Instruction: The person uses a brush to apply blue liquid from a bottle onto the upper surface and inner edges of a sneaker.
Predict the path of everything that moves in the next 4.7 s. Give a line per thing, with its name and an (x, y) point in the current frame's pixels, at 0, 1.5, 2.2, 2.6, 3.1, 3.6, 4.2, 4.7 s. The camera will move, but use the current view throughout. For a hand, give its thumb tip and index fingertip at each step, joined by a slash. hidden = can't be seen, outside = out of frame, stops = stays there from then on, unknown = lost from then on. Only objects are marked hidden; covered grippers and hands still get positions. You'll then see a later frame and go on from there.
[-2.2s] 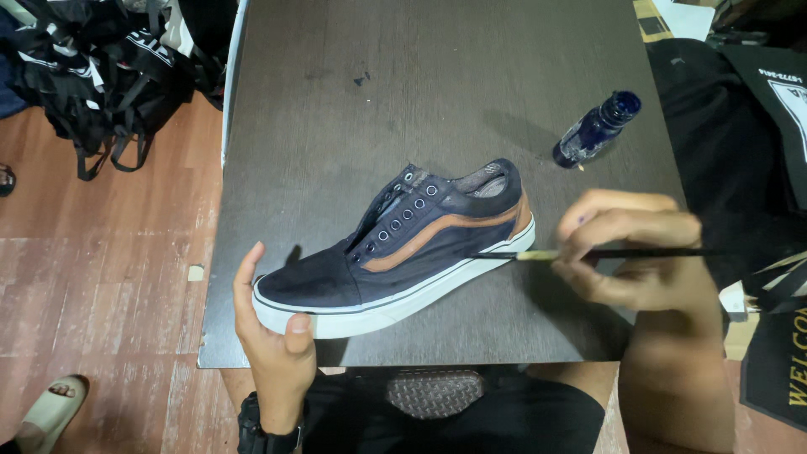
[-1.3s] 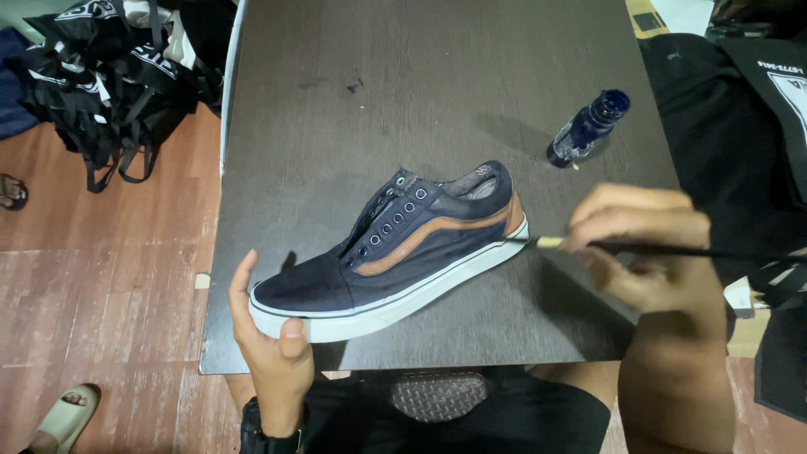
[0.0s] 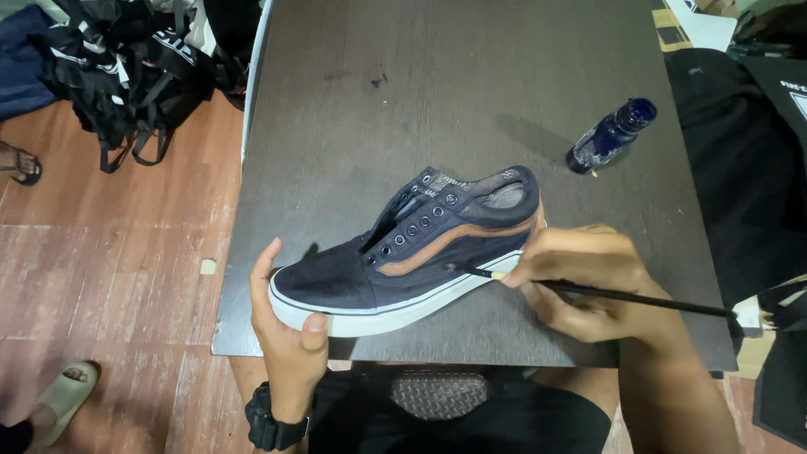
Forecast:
long black paintbrush: (593, 291) (542, 298) (618, 278) (635, 287) (663, 272) (673, 264) (667, 258) (644, 280)
right hand: (524, 279)/(509, 285) (495, 304)/(468, 301) (536, 275)/(526, 280) (553, 265)/(555, 275) (579, 258)/(567, 261) (594, 253)/(580, 255) (600, 246)/(590, 251) (583, 271)/(577, 281)

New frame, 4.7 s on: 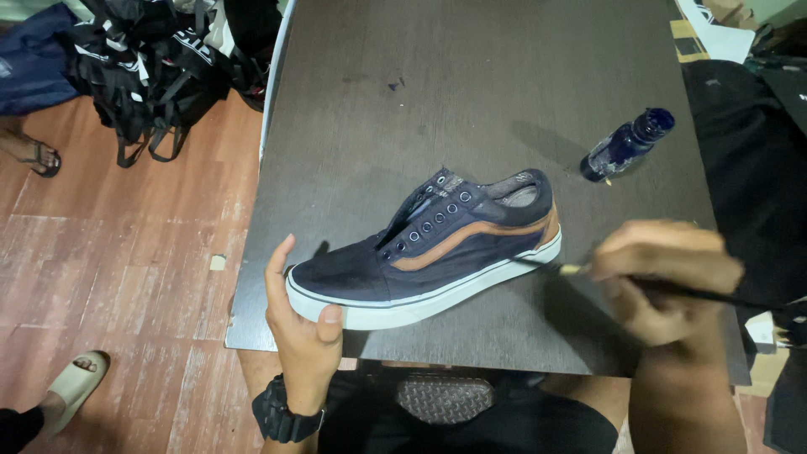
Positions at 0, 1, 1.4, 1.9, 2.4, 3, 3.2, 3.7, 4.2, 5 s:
long black paintbrush: (661, 286) (632, 290) (631, 305) (614, 323) (592, 327) (537, 343) (539, 339) (563, 327) (580, 320) (643, 291)
left hand: (333, 304)/(292, 240) (336, 308)/(293, 241) (336, 308)/(293, 241) (345, 316)/(293, 241) stops
right hand: (598, 276)/(592, 287) (551, 273)/(538, 279) (558, 286)/(541, 283) (541, 300)/(525, 299) (520, 315)/(507, 311) (489, 340)/(464, 334) (485, 329)/(464, 324) (499, 319)/(479, 318) (510, 307)/(495, 314) (564, 279)/(552, 282)

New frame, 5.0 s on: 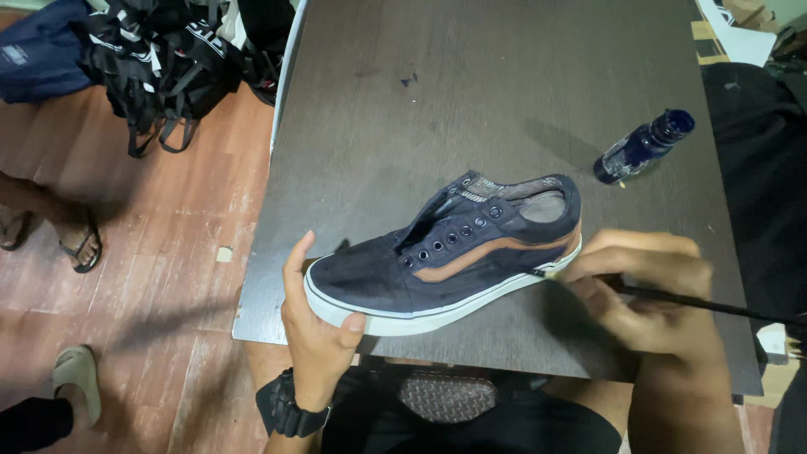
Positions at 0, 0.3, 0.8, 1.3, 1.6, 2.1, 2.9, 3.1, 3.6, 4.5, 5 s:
navy sneaker with brown stripe: (446, 259) (446, 258) (445, 255) (445, 252) (447, 251) (446, 250) (444, 252) (445, 254) (448, 252) (454, 279) (454, 255)
long black paintbrush: (658, 296) (644, 299) (659, 299) (697, 282) (689, 282) (705, 274) (661, 297) (633, 298) (650, 294) (704, 127) (705, 180)
left hand: (359, 314)/(309, 237) (359, 314)/(307, 237) (355, 306)/(308, 236) (356, 303)/(308, 235) (353, 302)/(306, 235) (353, 304)/(307, 235) (354, 306)/(305, 235) (354, 308)/(307, 235) (357, 306)/(307, 234) (414, 381)/(281, 254) (420, 100)/(485, 96)
right hand: (576, 281)/(564, 284) (569, 283)/(555, 289) (591, 287)/(577, 288) (626, 262)/(616, 274) (615, 265)/(600, 272) (634, 258)/(620, 267) (574, 278)/(559, 278) (563, 283)/(545, 286) (577, 278)/(561, 280) (702, 111)/(688, 108) (691, 141)/(683, 128)

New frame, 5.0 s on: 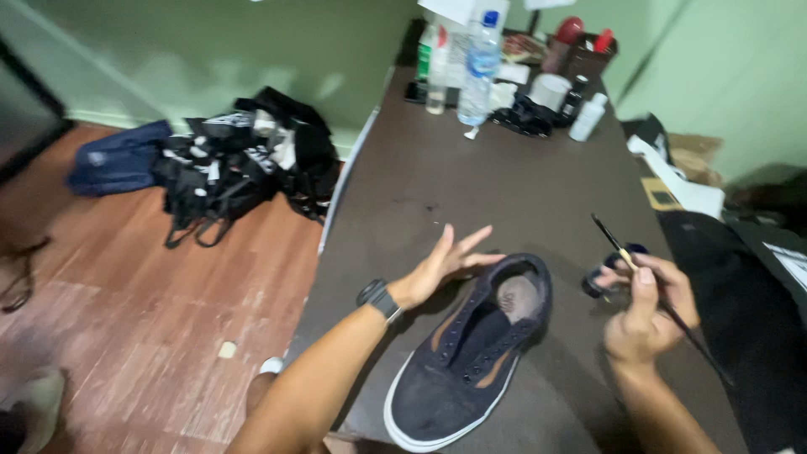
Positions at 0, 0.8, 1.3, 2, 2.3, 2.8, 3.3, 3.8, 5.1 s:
navy sneaker with brown stripe: (469, 351) (466, 357) (459, 367) (458, 363) (460, 363) (459, 358) (458, 361) stops
long black paintbrush: (662, 299) (658, 318) (623, 327) (630, 330) (628, 332) (646, 330) (631, 333) (636, 324) (628, 331)
left hand: (448, 228)/(492, 226) (462, 233)/(500, 218) (431, 228)/(470, 223) (439, 231)/(476, 232) stops
right hand: (646, 270)/(639, 260) (614, 293)/(607, 290) (560, 319)/(554, 324) (565, 317)/(557, 324) (565, 319)/(556, 326) (578, 318)/(569, 325) (564, 321)/(554, 329) (574, 312)/(565, 319) (565, 319)/(557, 327)

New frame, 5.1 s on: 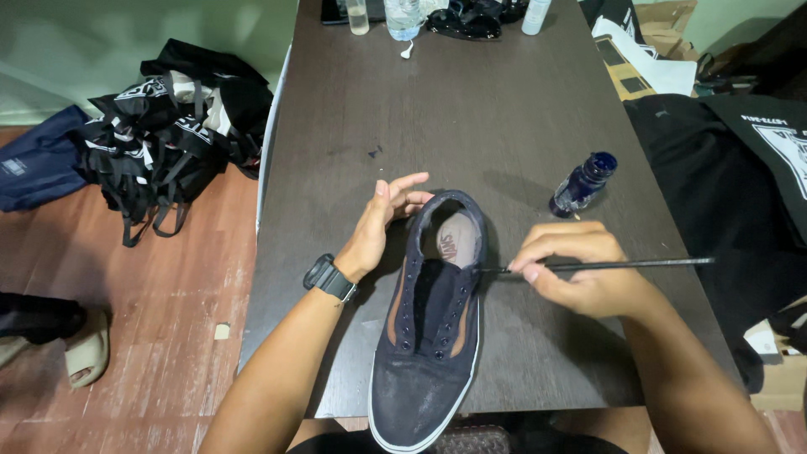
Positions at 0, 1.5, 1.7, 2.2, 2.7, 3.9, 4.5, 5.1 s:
navy sneaker with brown stripe: (430, 319) (430, 313) (430, 313) (428, 316) (431, 327) (430, 230) (430, 229) (426, 242)
long black paintbrush: (593, 265) (604, 249) (587, 252) (598, 240) (589, 250) (682, 98) (607, 139) (746, 144)
left hand: (376, 183)/(425, 176) (377, 182)/(423, 175) (377, 183)/(424, 176) (375, 183)/(418, 173) (316, 404)/(323, 378) (318, 157)/(330, 151) (321, 160)/(345, 160) (316, 167)/(322, 187)
right hand: (521, 264)/(515, 273) (534, 244)/(525, 253) (522, 255)/(514, 264) (531, 245)/(529, 251) (527, 256)/(518, 265) (659, 99)/(657, 132) (587, 133)/(595, 124) outside

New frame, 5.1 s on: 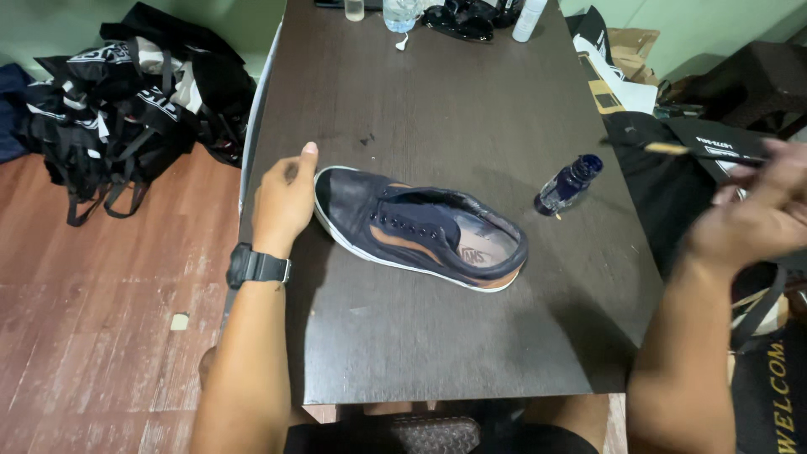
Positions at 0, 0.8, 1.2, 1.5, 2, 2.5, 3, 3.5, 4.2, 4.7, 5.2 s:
long black paintbrush: (712, 155) (570, 249) (569, 247) (574, 247) (582, 245) (576, 251) (588, 251) (624, 243) (633, 244) (641, 231) (635, 234)
left hand: (312, 145)/(312, 168) (289, 160)/(267, 155) stops
right hand: (798, 158)/(764, 148) (529, 258)/(517, 252) (511, 252)/(504, 250) (512, 256)/(507, 259) (519, 256)/(510, 257) (513, 260)/(502, 257) (524, 260)/(517, 267) (553, 251)/(552, 261) (558, 247)/(556, 256) (580, 223)/(573, 238) (564, 236)/(559, 244)

